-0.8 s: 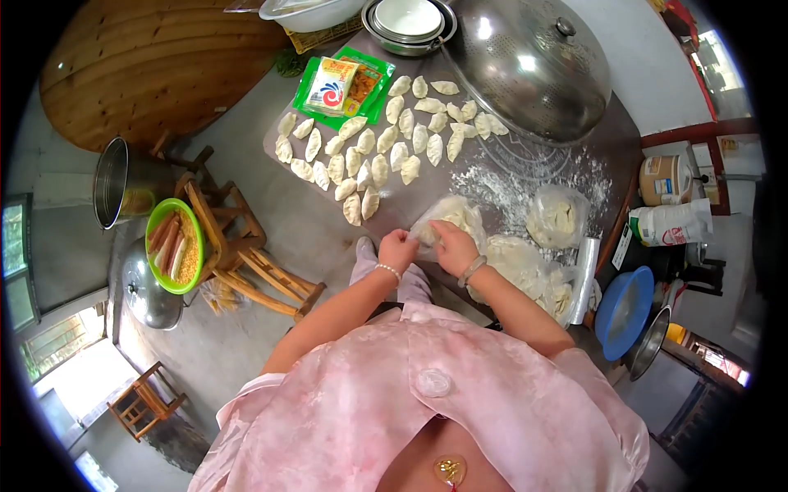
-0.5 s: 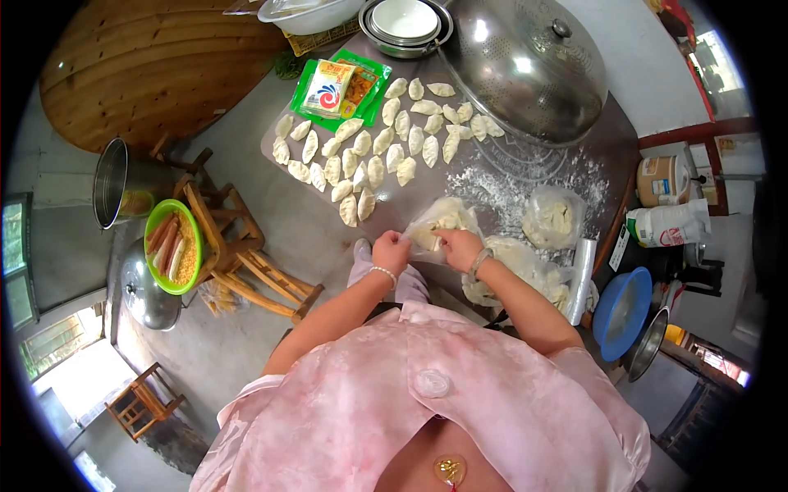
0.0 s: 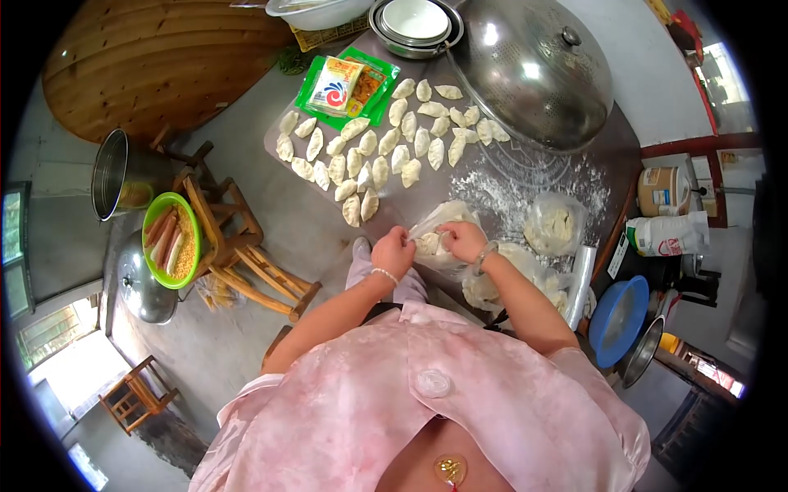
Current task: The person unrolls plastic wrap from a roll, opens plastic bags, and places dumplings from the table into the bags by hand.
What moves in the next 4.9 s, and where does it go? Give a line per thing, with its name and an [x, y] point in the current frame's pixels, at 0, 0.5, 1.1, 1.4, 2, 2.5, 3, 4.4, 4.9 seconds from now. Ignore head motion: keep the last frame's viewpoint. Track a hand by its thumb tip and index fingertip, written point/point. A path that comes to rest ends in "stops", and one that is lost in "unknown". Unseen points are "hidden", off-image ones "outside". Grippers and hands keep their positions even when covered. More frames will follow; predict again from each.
white dumpling: [410, 172] [409, 173] [433, 175] [440, 238] hidden hidden hidden hidden hidden
left hand: [410, 241]/[404, 236] [410, 235]/[406, 232] [415, 222]/[411, 218] [413, 212]/[410, 207] [410, 217]/[406, 210] [430, 220]/[443, 206] [423, 257]/[437, 245] [437, 272]/[442, 270] [424, 252]/[427, 248]
right hand: [447, 238]/[437, 228] [417, 176]/[429, 170] [436, 171]/[430, 163] [439, 235]/[430, 229] [466, 221]/[459, 205] [474, 209]/[463, 200] [459, 160]/[471, 161] [487, 252]/[475, 233] [474, 203]/[470, 202]

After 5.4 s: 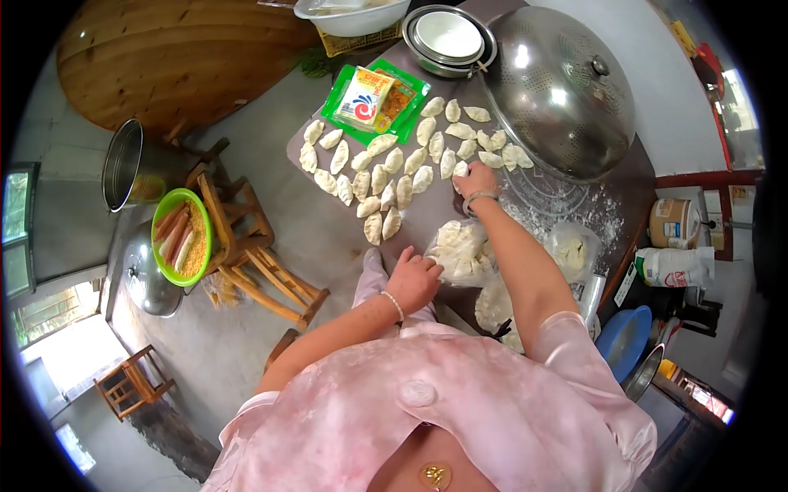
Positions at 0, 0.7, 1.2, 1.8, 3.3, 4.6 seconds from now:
clear plastic bag of dumplings: [461, 252] [461, 256] [466, 254] [466, 253] [464, 256] [477, 265]
white dumpling: [461, 171] [482, 243] [486, 239] [479, 241] hidden hidden
white dumpling: [422, 178] [422, 178] [422, 178] [422, 178] [488, 208] hidden
left hand: [435, 282]/[438, 272] [446, 246]/[439, 245] [457, 229]/[452, 227] [447, 222]/[444, 225] [443, 245]/[443, 248] [449, 287]/[469, 273]
right hand: [457, 178]/[469, 172] [483, 244]/[475, 239] [484, 232]/[486, 224] [490, 241]/[485, 236] [495, 209]/[486, 201] [521, 286]/[518, 281]

